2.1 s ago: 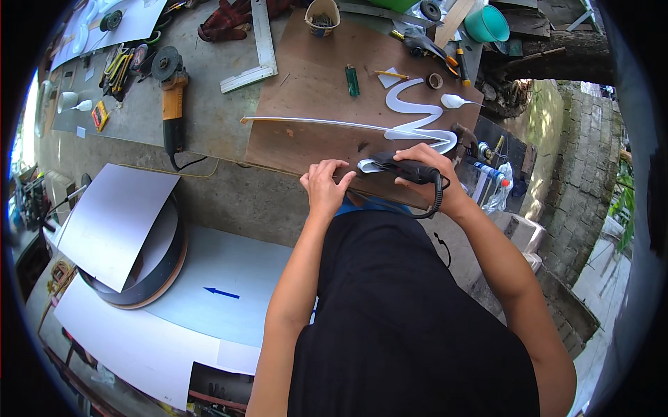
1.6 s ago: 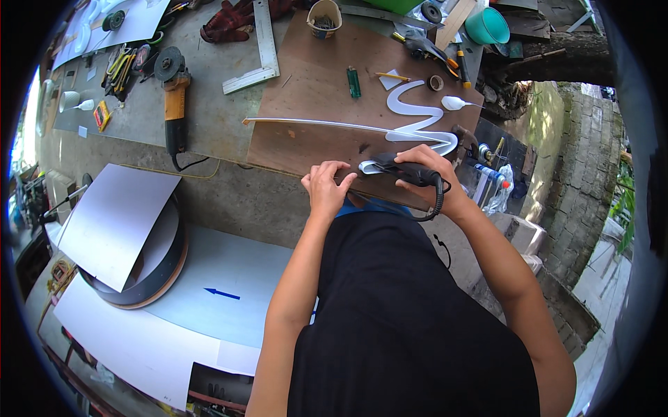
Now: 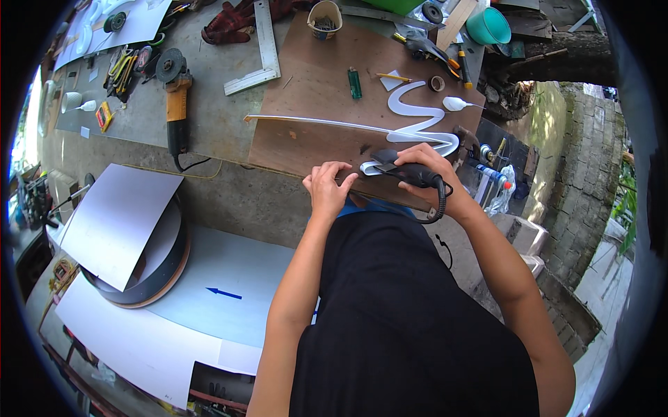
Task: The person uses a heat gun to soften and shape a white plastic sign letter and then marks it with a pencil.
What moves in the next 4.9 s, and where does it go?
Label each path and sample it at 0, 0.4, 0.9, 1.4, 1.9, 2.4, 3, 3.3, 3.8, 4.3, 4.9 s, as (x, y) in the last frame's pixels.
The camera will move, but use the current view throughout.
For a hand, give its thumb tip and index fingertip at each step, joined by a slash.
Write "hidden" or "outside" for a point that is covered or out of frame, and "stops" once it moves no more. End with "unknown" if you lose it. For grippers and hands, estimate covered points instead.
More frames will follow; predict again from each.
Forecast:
black flat-iron heating tool: (404, 171) (404, 170) (408, 169) (405, 173) (415, 181) (357, 178) (213, 123) (204, 107) (211, 102) stops
white plastic sign letter with edge strip: (420, 129) (420, 129) (420, 129) (420, 129) (420, 129) (420, 129) (420, 129) (420, 129) (417, 135) (412, 134) (401, 141)
yellow pencil: (394, 76) (394, 76) (394, 76) (394, 76) (394, 76) (394, 76) (394, 76) (394, 76) (394, 76) (394, 76) (378, 78)
left hand: (354, 177)/(348, 169) (355, 176)/(348, 168) (355, 175)/(348, 168) (362, 172)/(351, 166) (359, 168)/(349, 163) (351, 225)/(348, 199) (217, 163)/(219, 154) (210, 141)/(213, 130) (260, 141)/(257, 124) (356, 174)/(357, 162) (337, 174)/(335, 160)
right hand: (404, 187)/(400, 162) (404, 186)/(402, 160) (407, 186)/(404, 159) (403, 187)/(403, 161) (412, 197)/(411, 171) (363, 210)/(345, 202) (346, 158)/(338, 130) (435, 169)/(436, 162) (423, 161)/(424, 152) (423, 156)/(425, 148) (387, 83)/(385, 72)

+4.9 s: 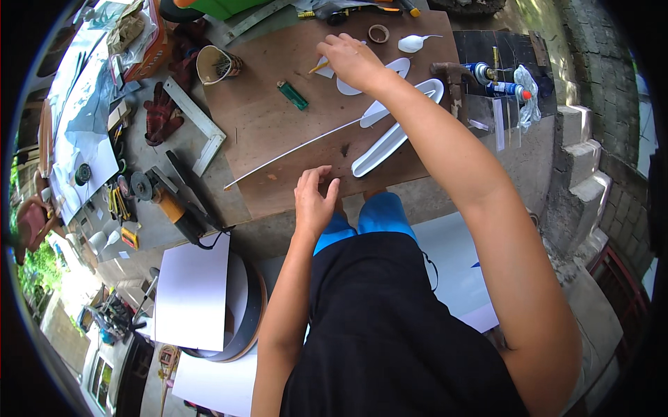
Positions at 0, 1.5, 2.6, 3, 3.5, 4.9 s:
white plastic sign letter with edge strip: (384, 113) (393, 101) (386, 102) stops
yellow pencil: (318, 67) (365, 172) (363, 168) (366, 168) (384, 141) (395, 136)
left hand: (338, 182)/(330, 168) (359, 175)/(351, 168) (363, 139)/(371, 133) (360, 141)/(368, 135) (352, 173)/(344, 164) (352, 140)/(356, 131)
right hand: (333, 64)/(324, 54) (372, 180)/(368, 170) (368, 183)/(364, 170) (369, 182)/(366, 170) (392, 152)/(387, 141) (404, 146)/(399, 135)

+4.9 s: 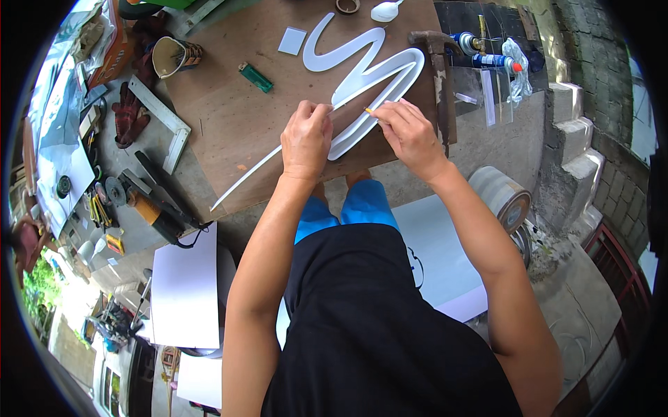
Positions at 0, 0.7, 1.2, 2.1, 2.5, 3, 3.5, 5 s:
yellow pencil: (372, 113) (364, 127) (355, 139) (351, 144) (357, 123) (347, 133) stops
right hand: (383, 123)/(377, 112) (375, 138)/(369, 129) (363, 148)/(356, 139) (359, 153)/(352, 143) (375, 134)/(366, 125) (358, 140)/(350, 131) (355, 142)/(348, 134) (360, 147)/(353, 138)

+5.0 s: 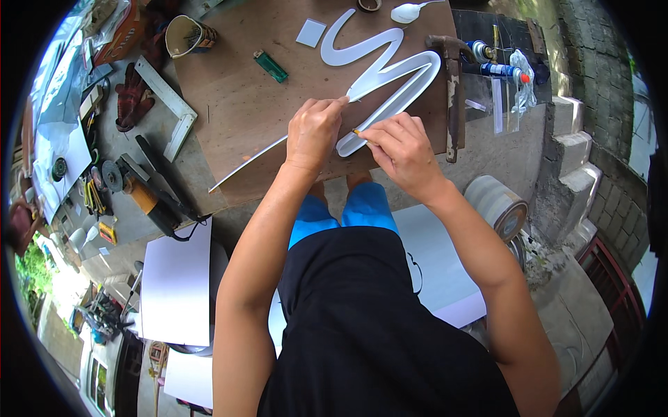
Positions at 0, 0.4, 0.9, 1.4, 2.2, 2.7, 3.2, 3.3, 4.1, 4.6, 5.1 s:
yellow pencil: (359, 132) (358, 134) (371, 149) (375, 142) (381, 132) (378, 139) (377, 126) (377, 124) (407, 100) (410, 103) (401, 100)
right hand: (372, 146)/(366, 135) (368, 145)/(362, 135) (380, 156)/(374, 147) unknown

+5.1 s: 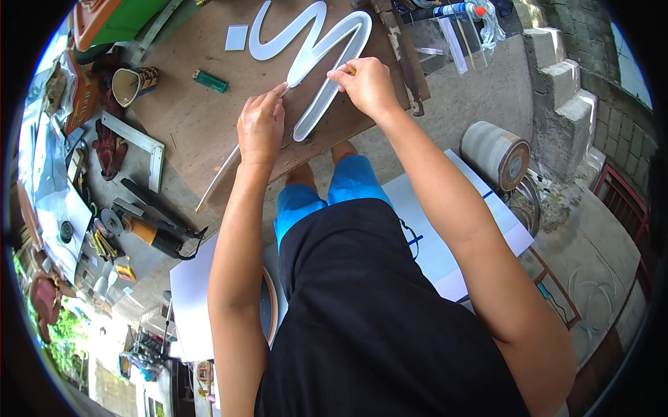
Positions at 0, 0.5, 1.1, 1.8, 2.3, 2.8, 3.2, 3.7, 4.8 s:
left hand: (277, 103)/(284, 87) (268, 111)/(274, 90) (267, 114)/(275, 96) (273, 116)/(279, 96) (277, 106)/(280, 96) stops

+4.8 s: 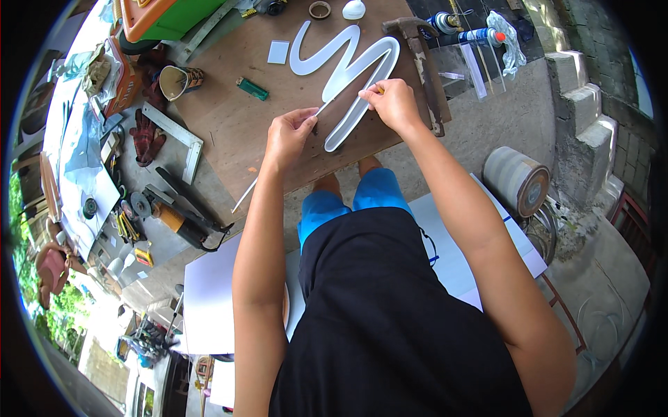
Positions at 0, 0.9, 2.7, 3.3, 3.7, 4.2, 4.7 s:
yellow pencil: (377, 89) (374, 93) (356, 125) (367, 108) (375, 100) stops
right hand: (360, 93)/(367, 99) (356, 99)/(366, 103) (359, 130)/(352, 126) (366, 109)/(363, 107) (361, 107)/(370, 106) stops

